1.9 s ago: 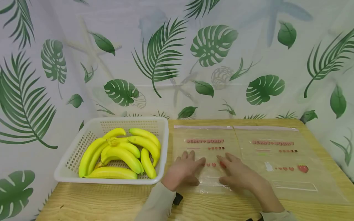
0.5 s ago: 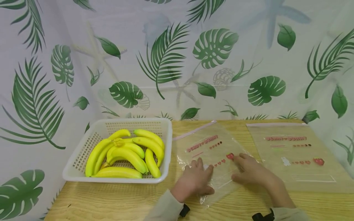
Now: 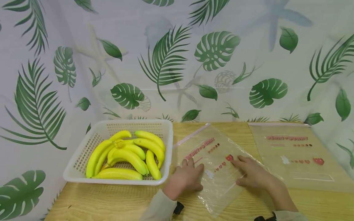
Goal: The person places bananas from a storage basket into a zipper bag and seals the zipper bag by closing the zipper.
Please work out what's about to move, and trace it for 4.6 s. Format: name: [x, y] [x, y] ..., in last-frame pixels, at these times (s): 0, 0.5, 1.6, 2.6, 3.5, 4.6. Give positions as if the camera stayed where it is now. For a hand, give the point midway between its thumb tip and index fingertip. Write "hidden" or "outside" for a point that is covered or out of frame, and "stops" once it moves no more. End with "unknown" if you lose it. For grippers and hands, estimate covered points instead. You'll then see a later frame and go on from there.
clear zipper bag with pink print: [213, 165] [211, 166] [213, 162] [215, 160] [218, 159] [229, 162]
left hand: [205, 172] [206, 174] [210, 171] [207, 171] [190, 150] [208, 151]
right hand: [233, 167] [241, 164] [227, 170] [230, 174] [231, 173] [207, 144]

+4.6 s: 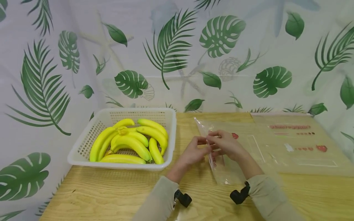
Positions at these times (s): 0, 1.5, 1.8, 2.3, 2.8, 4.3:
clear zipper bag with pink print: [232, 150] [239, 150] [238, 149] [232, 149] [235, 147] [227, 144]
left hand: [211, 140] [213, 138] [212, 138] [208, 136] [205, 132] [192, 127]
right hand: [210, 134] [215, 138] [216, 137] [228, 129] [246, 121] [224, 129]

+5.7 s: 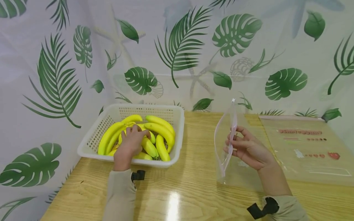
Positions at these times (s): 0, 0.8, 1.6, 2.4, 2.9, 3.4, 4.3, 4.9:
bunch of yellow bananas: [139, 141] [140, 141] [139, 139] [140, 123] [140, 121] [141, 116] [169, 119] [213, 132]
left hand: [152, 138] [150, 146] [149, 132] [144, 122] [148, 123] [150, 120] [176, 118] [211, 131]

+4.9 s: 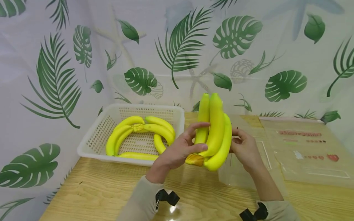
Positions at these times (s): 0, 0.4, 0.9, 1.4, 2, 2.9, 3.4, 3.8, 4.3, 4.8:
clear zipper bag with pink print: [243, 150] [246, 150] [245, 138] [245, 135] [240, 132] [252, 136] [246, 132] [243, 127] [241, 128] [242, 131]
bunch of yellow bananas: [213, 133] [214, 139] [213, 142] [209, 141] [205, 135] [211, 132] [213, 133] [221, 134] [227, 141] [228, 145]
left hand: [211, 132] [212, 136] [210, 135] [206, 129] [206, 132] [204, 128] [206, 126] [210, 128] [210, 130] [214, 135]
right hand: [226, 134] [229, 131] [232, 128] [232, 129] [221, 134] [220, 134] [217, 136] [219, 133] [223, 132] [222, 132]

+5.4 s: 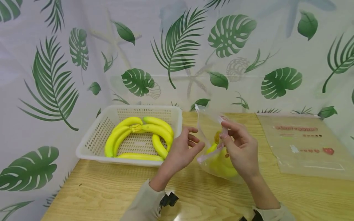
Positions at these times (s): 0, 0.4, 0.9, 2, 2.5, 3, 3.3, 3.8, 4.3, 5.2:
clear zipper bag with pink print: [224, 144] [221, 149] [225, 141] [236, 133] [235, 135] [235, 128] [235, 130] [233, 134] [238, 139] [234, 150]
bunch of yellow bananas: [222, 160] [219, 161] [228, 154] [235, 150] [235, 155] [237, 144] [239, 149] [237, 147] [247, 154] [247, 166]
left hand: [205, 135] [204, 151] [205, 139] [215, 119] [210, 124] [216, 122] [215, 131] [213, 135] [211, 132] [206, 143]
right hand: [224, 127] [218, 131] [229, 125] [245, 101] [252, 106] [257, 100] [252, 105] [247, 110] [246, 109] [236, 121]

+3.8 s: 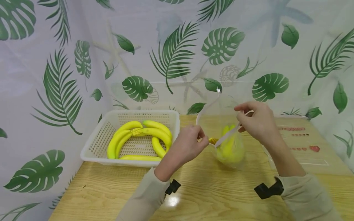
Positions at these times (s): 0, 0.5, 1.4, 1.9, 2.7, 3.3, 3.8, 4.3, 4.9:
clear zipper bag with pink print: [226, 134] [230, 138] [227, 149] [224, 147] [225, 146] [226, 149] [225, 149] [223, 147] [225, 145]
bunch of yellow bananas: [230, 146] [238, 151] [239, 163] [238, 164] [240, 163] [240, 165] [239, 165] [237, 163] [237, 163]
single yellow banana: [157, 133] [157, 133] [157, 133] [157, 133] [162, 134] [161, 136] [155, 136] [142, 132] [154, 124]
left hand: [208, 135] [206, 133] [202, 143] [187, 130] [167, 131] [164, 135] [160, 137] [156, 131] [167, 123]
right hand: [238, 112] [237, 111] [228, 123] [225, 123] [225, 124] [225, 126] [225, 128] [223, 126] [227, 121]

